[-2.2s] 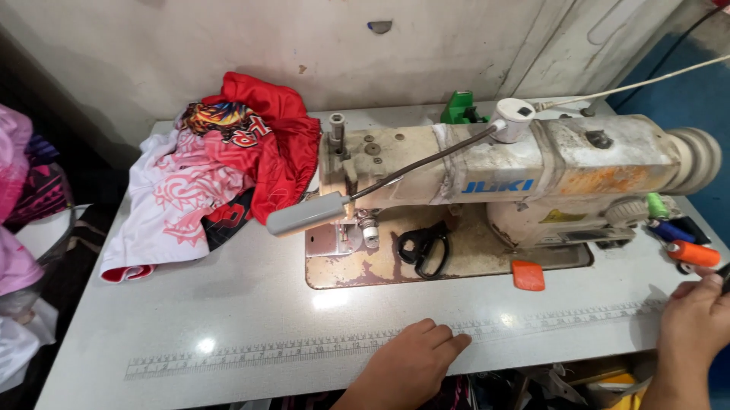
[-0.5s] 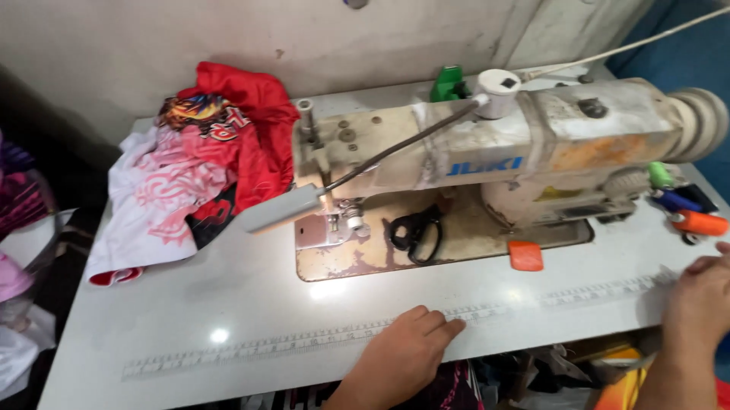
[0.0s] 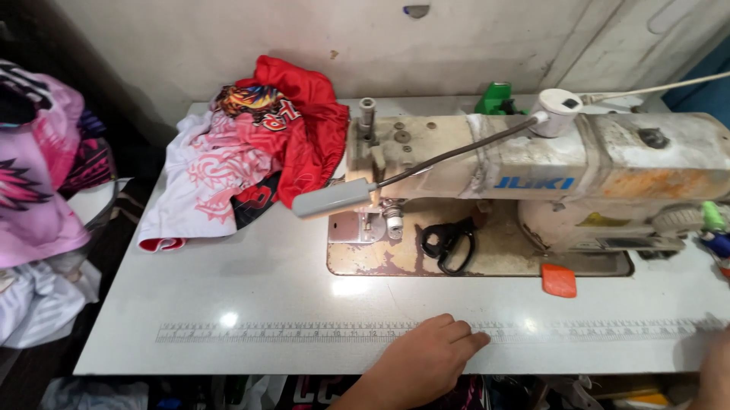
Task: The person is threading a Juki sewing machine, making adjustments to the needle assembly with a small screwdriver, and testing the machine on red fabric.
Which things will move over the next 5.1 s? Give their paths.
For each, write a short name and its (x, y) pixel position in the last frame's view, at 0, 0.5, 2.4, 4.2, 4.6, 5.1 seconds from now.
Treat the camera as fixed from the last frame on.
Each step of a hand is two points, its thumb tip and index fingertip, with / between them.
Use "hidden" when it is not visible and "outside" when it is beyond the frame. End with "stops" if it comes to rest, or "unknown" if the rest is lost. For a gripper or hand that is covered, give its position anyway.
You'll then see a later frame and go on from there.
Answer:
left hand: (464, 353)/(487, 336) (458, 355)/(484, 332) (454, 357)/(479, 331) (395, 352)/(411, 339) (395, 350)/(417, 335) (456, 339)/(478, 325)

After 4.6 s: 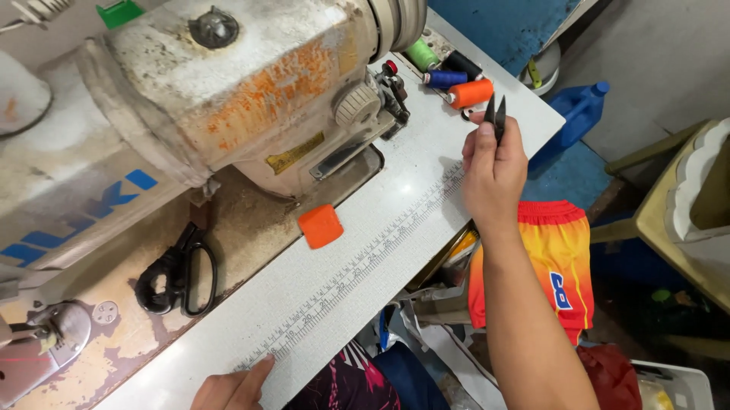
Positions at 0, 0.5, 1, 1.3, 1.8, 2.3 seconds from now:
black thread snips: (495, 118) (504, 122) (512, 123) (517, 123) (509, 127) (509, 126)
left hand: (254, 391)/(268, 357) (258, 394)/(271, 360) (262, 395)/(273, 359) (258, 397)/(273, 361) (278, 373)/(283, 347) (274, 372)/(283, 348)
right hand: (489, 125)/(472, 121) (498, 131)/(489, 127) (503, 164)/(491, 153) (506, 130)/(495, 128) (500, 131)/(483, 126) (501, 133)/(485, 127)

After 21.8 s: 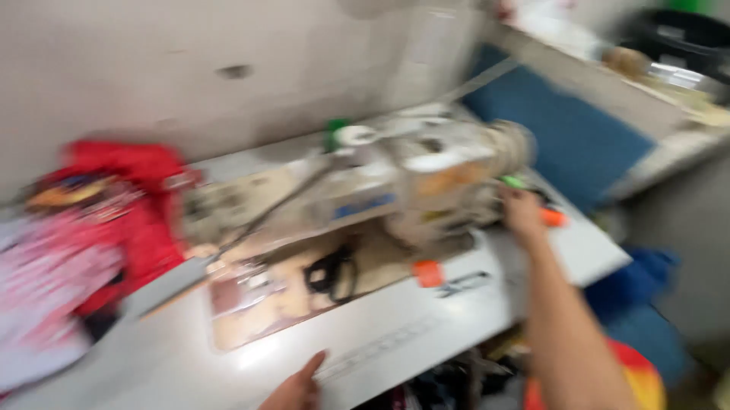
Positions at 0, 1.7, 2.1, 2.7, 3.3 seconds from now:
red thread bobbin: hidden (588, 296) outside outside outside
right hand: (497, 183)/(492, 195) (572, 287)/(532, 279) outside outside outside

